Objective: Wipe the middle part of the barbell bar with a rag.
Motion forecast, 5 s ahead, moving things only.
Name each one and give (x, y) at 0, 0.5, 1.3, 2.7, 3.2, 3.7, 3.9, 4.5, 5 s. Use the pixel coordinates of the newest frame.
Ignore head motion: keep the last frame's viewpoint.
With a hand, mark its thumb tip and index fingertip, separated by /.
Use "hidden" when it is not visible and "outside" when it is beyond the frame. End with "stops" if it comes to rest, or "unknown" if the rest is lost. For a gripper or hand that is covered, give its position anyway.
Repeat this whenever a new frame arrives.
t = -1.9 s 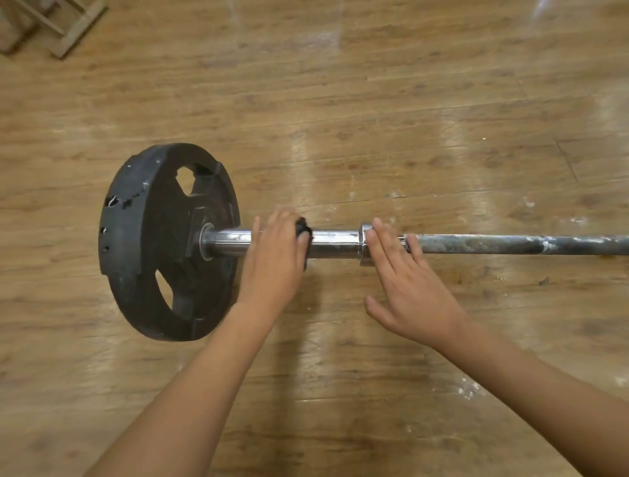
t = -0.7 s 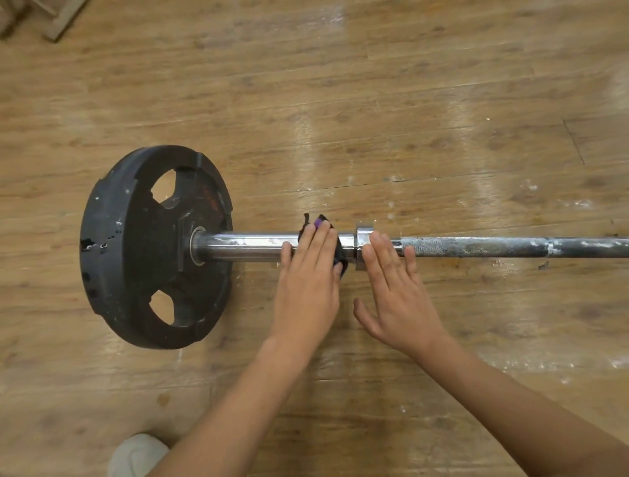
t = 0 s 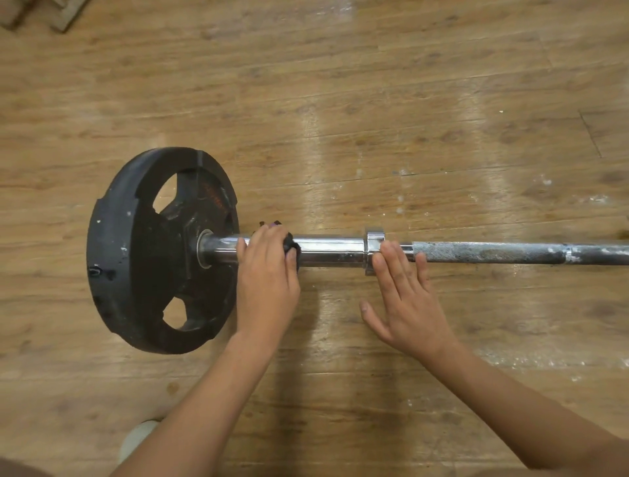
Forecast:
barbell with black weight plate: (354, 252) (353, 268) (352, 250) (353, 161) (360, 147) (379, 153) (383, 152) (384, 144) (385, 132)
dark rag with purple patch: (285, 244) (292, 263) (301, 244) (299, 155) (316, 139) (338, 147) (350, 143) (349, 136) (355, 125)
left hand: (291, 255)/(290, 235) (294, 270)/(291, 244) (306, 262)/(299, 229) (306, 180)/(301, 148) (319, 160)/(316, 130) (337, 160)/(335, 130) (351, 160)/(354, 131) (350, 160)/(354, 123) (353, 146)/(347, 113)
right hand: (361, 296)/(381, 250) (366, 311)/(382, 272) (368, 293)/(382, 246) (381, 199)/(371, 135) (404, 186)/(385, 126) (414, 199)/(412, 144) (418, 191)/(425, 141) (413, 185)/(424, 125) (414, 173)/(422, 113)

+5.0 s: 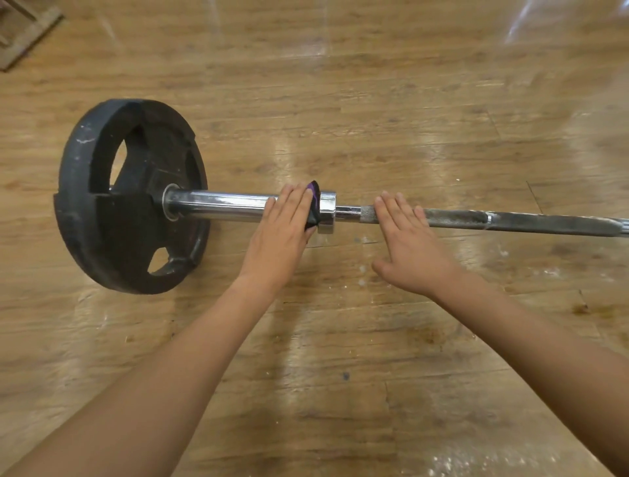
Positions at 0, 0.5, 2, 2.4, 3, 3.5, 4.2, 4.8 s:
barbell with black weight plate: (342, 212) (341, 212) (339, 258) (339, 259) (342, 228) (343, 203) (344, 192) (347, 176)
dark rag with purple patch: (311, 204) (310, 202) (301, 255) (305, 251) (307, 218) (299, 199) (313, 185) (306, 168)
left hand: (308, 226)/(302, 190) (308, 219)/(303, 187) (296, 280)/(299, 241) (300, 261)/(302, 234) (299, 241)/(302, 203) (286, 230)/(295, 190) (304, 202)/(305, 164) (298, 197)/(302, 157)
right hand: (373, 255)/(379, 195) (367, 234)/(381, 192) (374, 301)/(385, 249) (378, 308)/(382, 255) (381, 278)/(379, 223) (375, 249)/(376, 192) (377, 239)/(376, 177) (377, 220)/(377, 160)

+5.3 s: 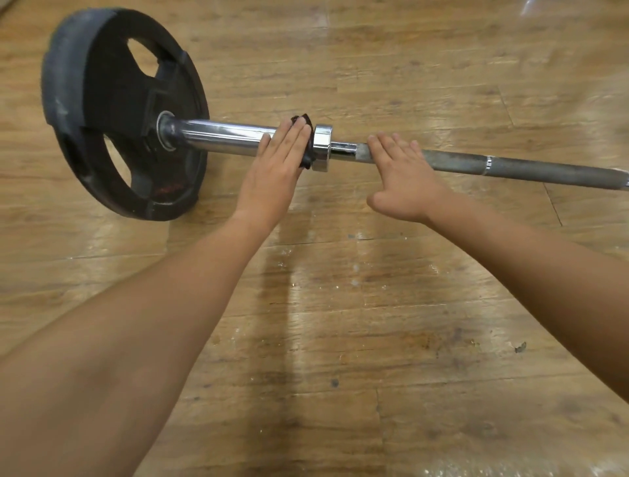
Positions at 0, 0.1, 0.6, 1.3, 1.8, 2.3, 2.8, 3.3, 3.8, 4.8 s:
barbell with black weight plate: (339, 150) (339, 149) (350, 166) (347, 204) (344, 227) (343, 249) (340, 267) (335, 290) (334, 302) (334, 331)
dark rag with purple patch: (304, 141) (301, 139) (332, 153) (326, 189) (326, 207) (325, 223) (314, 254) (311, 269) (307, 292) (310, 314)
left hand: (296, 164)/(300, 123) (293, 166)/(297, 124) (328, 168)/(330, 134) (325, 177)/(328, 182) (325, 202)/(331, 200) (322, 221)/(330, 218) (309, 273)/(310, 234) (308, 273)/(304, 239) (308, 303)/(308, 265) (308, 342)/(307, 293)
right hand: (372, 194)/(372, 133) (375, 192)/(372, 133) (375, 214)/(371, 150) (373, 259)/(373, 192) (386, 221)/(393, 194) (386, 247)/(397, 212) (381, 267)/(390, 232) (376, 291)/(379, 258) (377, 304)/(377, 271) (377, 332)/(380, 300)

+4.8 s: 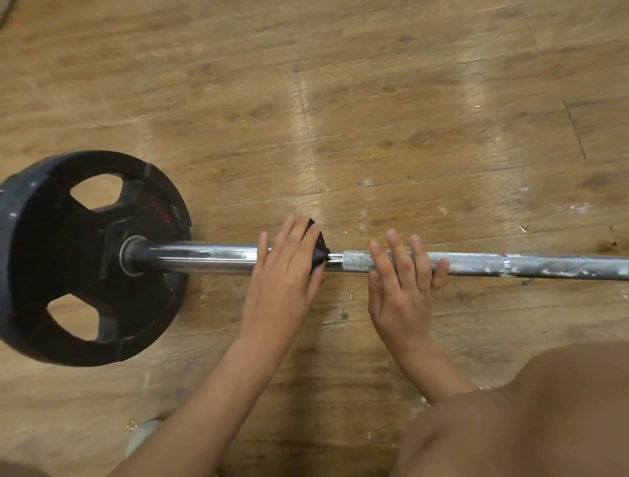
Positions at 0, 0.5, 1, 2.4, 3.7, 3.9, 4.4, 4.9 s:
barbell with black weight plate: (337, 262) (340, 246) (340, 216) (344, 142) (389, 148) (389, 149) (348, 150) (309, 152)
dark rag with purple patch: (314, 247) (315, 239) (319, 204) (325, 134) (348, 137) (354, 138) (350, 149) (329, 167)
left hand: (314, 271)/(311, 229) (317, 257)/(309, 214) (315, 221)/(306, 182) (326, 137)/(316, 110) (364, 151)/(354, 111) (370, 142)/(359, 103) (361, 170)/(317, 113) (279, 151)/(285, 116)
right hand: (377, 262)/(379, 232) (380, 247)/(380, 219) (378, 220)/(378, 194) (377, 133)/(374, 122) (433, 151)/(431, 123) (433, 153)/(430, 123) (373, 154)/(367, 119) (335, 167)/(338, 135)

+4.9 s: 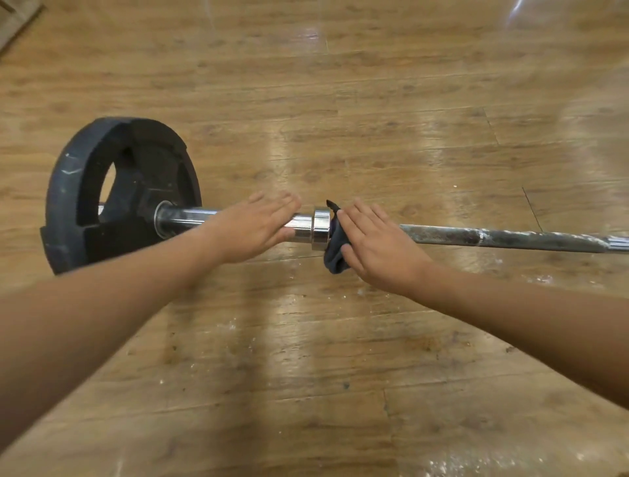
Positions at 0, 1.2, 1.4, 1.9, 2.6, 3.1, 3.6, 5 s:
barbell with black weight plate: (319, 227) (322, 227) (323, 226) (321, 226) (320, 229) (320, 230) (323, 228) (320, 260)
dark rag with purple patch: (338, 241) (342, 250) (341, 251) (346, 238) (340, 221) (336, 222) (335, 213) (335, 246)
left hand: (294, 226)/(298, 193) (296, 229)/(307, 194) (297, 227)/(306, 191) (297, 229)/(305, 194) (297, 231)/(305, 196) (297, 230)/(305, 196) (298, 228)/(306, 193) (286, 258)/(298, 224)
right hand: (345, 243)/(346, 212) (343, 231)/(341, 210) (342, 228)/(339, 211) (360, 216)/(347, 202) (336, 228)/(340, 224) (346, 234)/(343, 211) (341, 220)/(344, 201) (340, 255)/(344, 236)

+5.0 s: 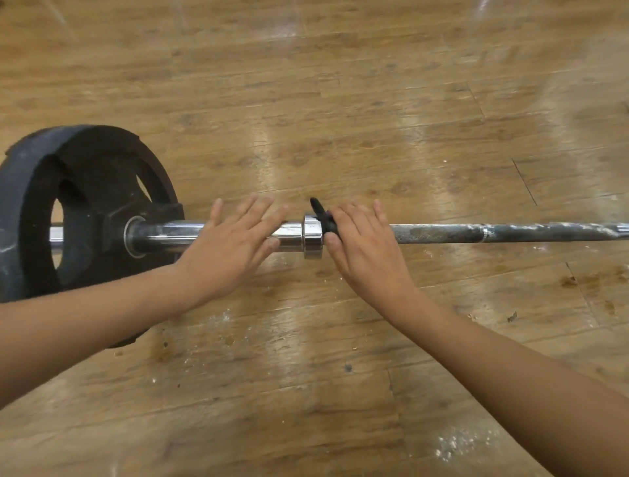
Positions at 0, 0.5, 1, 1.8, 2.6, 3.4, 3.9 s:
barbell with black weight plate: (313, 237) (311, 262) (311, 284) (312, 319) (311, 259) (341, 232) (340, 224)
dark rag with purple patch: (327, 222) (327, 261) (325, 288) (331, 325) (327, 256) (366, 227) (361, 218)
left hand: (276, 237)/(286, 201) (273, 270)/(280, 233) (270, 294)/(279, 256) (269, 333)/(277, 300) (282, 272)/(286, 227) (320, 225)/(314, 192) (318, 213)/(312, 179)
right hand: (333, 230)/(335, 212) (333, 271)/(337, 237) (332, 297)/(336, 257) (333, 338)/(334, 290) (336, 273)/(334, 240) (377, 234)/(372, 215) (373, 225)/(367, 207)

